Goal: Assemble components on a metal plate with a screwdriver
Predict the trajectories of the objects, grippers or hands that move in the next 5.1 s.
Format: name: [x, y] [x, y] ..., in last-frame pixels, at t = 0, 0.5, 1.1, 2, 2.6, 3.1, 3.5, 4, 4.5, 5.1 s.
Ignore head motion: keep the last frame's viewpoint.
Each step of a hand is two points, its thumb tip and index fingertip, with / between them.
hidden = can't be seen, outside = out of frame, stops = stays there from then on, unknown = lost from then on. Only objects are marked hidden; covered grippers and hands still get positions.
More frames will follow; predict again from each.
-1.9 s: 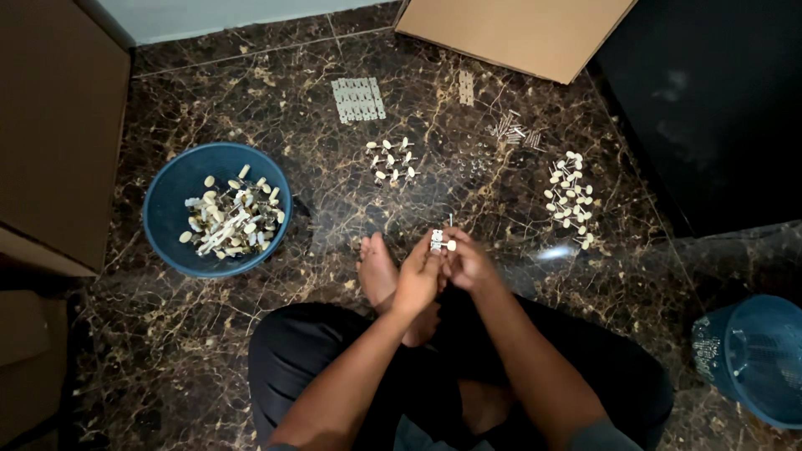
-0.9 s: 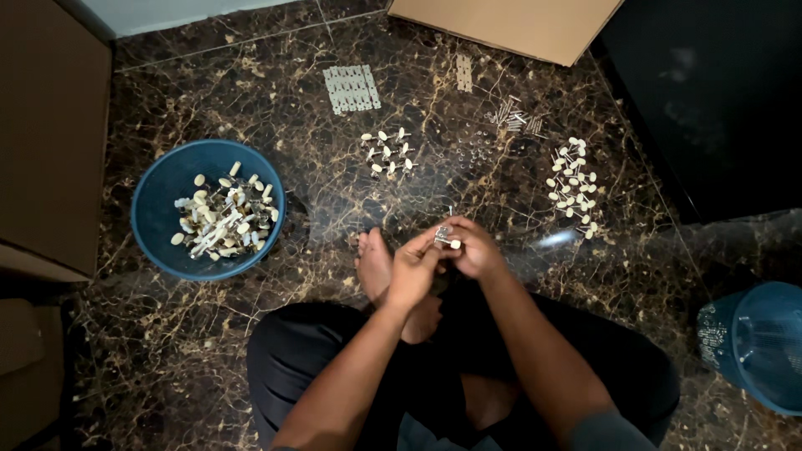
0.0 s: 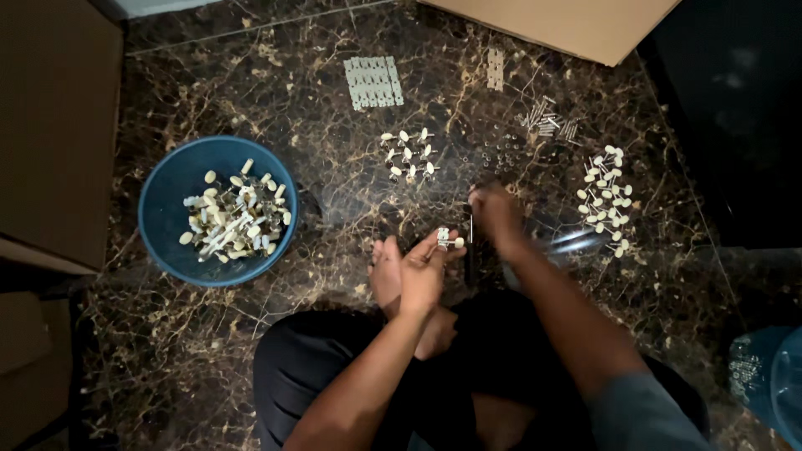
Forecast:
metal tuner plate with cream-knobbed peg: [444, 238] [445, 239] [448, 240] [463, 242] stops
tiny metal fastener: hidden [479, 210] [477, 214] [467, 233] [466, 238] hidden hidden hidden hidden hidden
left hand: [443, 245]/[444, 228] [442, 247]/[445, 232] [445, 249]/[449, 232] [457, 253]/[459, 232] [461, 256]/[462, 228] [463, 257]/[467, 232] [464, 255]/[472, 231] [467, 259]/[477, 235] [464, 251]/[453, 226] [464, 251]/[459, 229]
right hand: [473, 196]/[474, 201] [483, 210]/[479, 212] [477, 217]/[478, 212] [472, 236]/[468, 234] [471, 243]/[467, 240] [471, 242]/[472, 238] [469, 247]/[470, 234] [467, 246]/[470, 236] stops

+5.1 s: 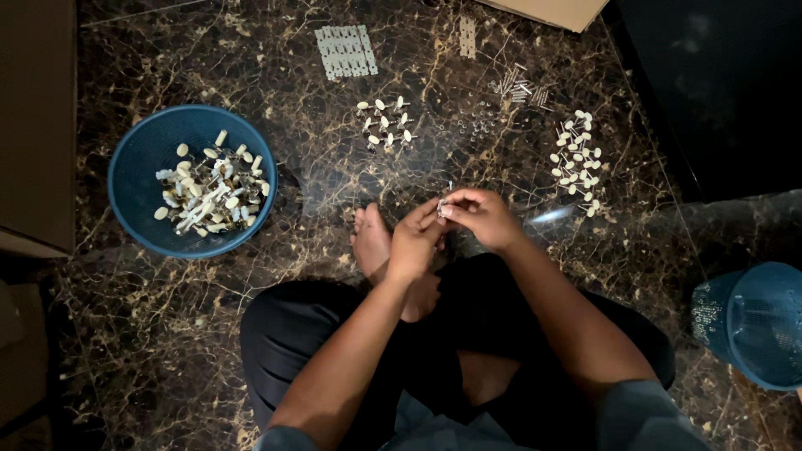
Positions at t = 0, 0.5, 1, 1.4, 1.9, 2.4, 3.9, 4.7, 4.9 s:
right hand: [441, 210]/[443, 201] [443, 213]/[446, 201] [445, 215]/[450, 204] [455, 201]/[451, 196] [449, 211]/[451, 199] stops

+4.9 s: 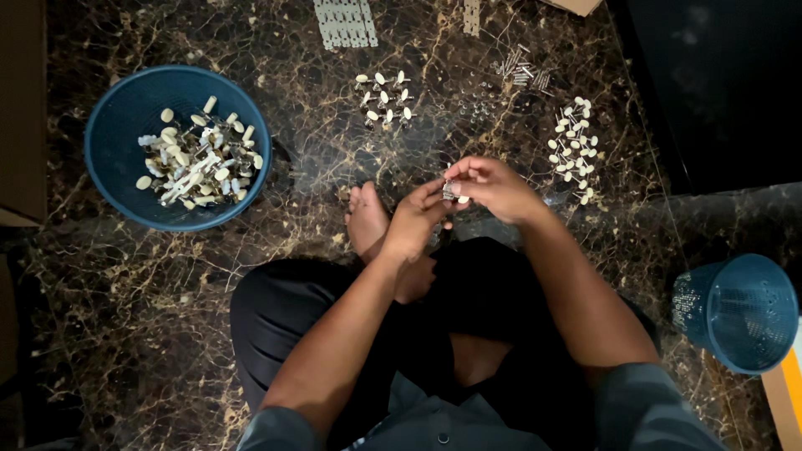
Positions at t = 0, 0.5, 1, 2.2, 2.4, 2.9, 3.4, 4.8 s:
right hand: [449, 194]/[449, 176] [450, 198]/[451, 185] [451, 198]/[452, 183] [454, 192]/[455, 179] [455, 190]/[455, 177] [455, 196]/[455, 180] [454, 199]/[457, 186] [467, 171]/[467, 165]

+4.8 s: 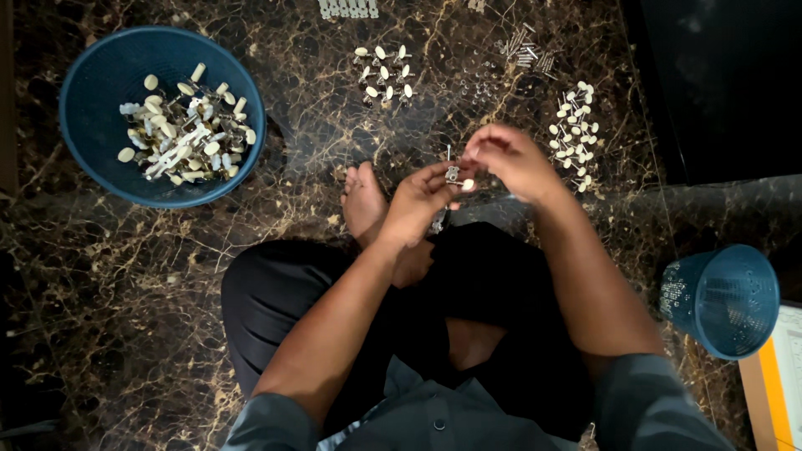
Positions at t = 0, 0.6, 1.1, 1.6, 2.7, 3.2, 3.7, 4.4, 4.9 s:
metal tuner plate with cream-knobbed peg: [452, 177] [434, 176] [437, 183] [440, 190] [438, 179] [435, 180] [442, 170] [441, 183] [424, 179]
left hand: [461, 189]/[459, 162] [449, 189]/[450, 163] [451, 194]/[455, 175] [451, 202]/[456, 178] [432, 185]/[444, 160] [428, 184]/[440, 188] [430, 178]/[444, 176] [454, 201]/[447, 191] [436, 194]/[435, 201]
right hand: [468, 155]/[469, 149] [490, 152]/[486, 146] [453, 162]/[430, 168] [452, 169]/[433, 170] [449, 171]/[449, 180] [458, 165]/[458, 174] [469, 173]/[454, 169] [459, 173]/[453, 168] [458, 183]/[453, 179]

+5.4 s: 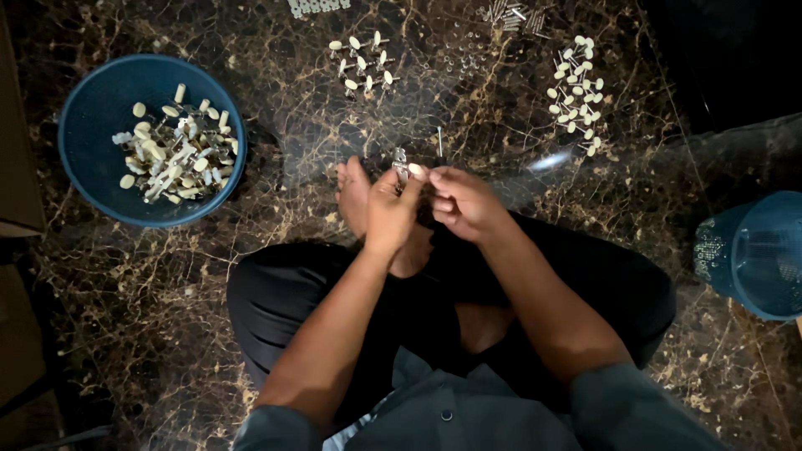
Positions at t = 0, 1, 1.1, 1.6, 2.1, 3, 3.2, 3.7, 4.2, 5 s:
metal tuner plate with cream-knobbed peg: [402, 165] [432, 175] [432, 175] [426, 182] [423, 189] [429, 198] [428, 203] [430, 186] [435, 189] [439, 190]
left hand: [417, 165]/[424, 172] [444, 183]/[444, 193] [444, 185]/[444, 197] [431, 192]/[432, 195] [425, 202]/[425, 199] [421, 190]/[423, 181] [422, 187]/[421, 179] [422, 180]/[422, 170] [427, 182]/[429, 179] [432, 191]/[440, 174]
right hand: [431, 169]/[432, 172] [445, 164]/[448, 162] [443, 166]/[445, 161] [440, 167]/[444, 165] [423, 181]/[424, 161] [433, 167]/[431, 168] [432, 170]/[432, 171] [440, 171]/[432, 169] [439, 187]/[430, 178] [435, 193]/[427, 183]

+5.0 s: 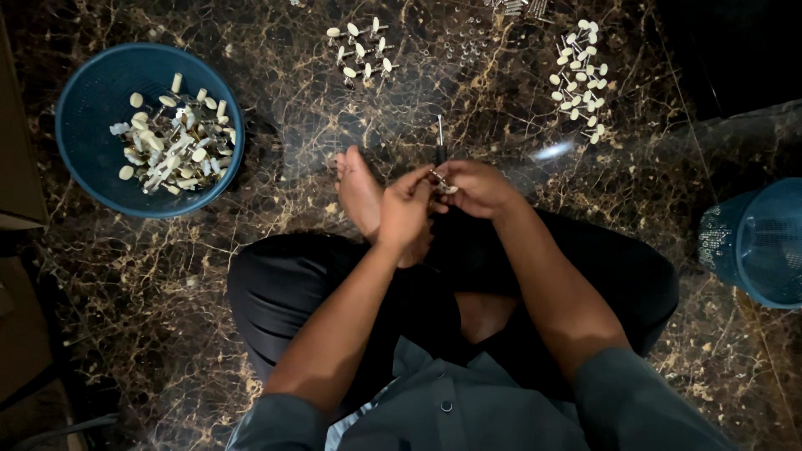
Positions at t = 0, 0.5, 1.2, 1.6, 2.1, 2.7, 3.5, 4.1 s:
right hand: [436, 185]/[427, 175] [449, 161]/[447, 154] [463, 156]/[465, 143] [446, 171]/[444, 164] [445, 173]/[441, 166] [443, 175]/[440, 168] [445, 177]/[443, 167] [446, 179]/[435, 161]

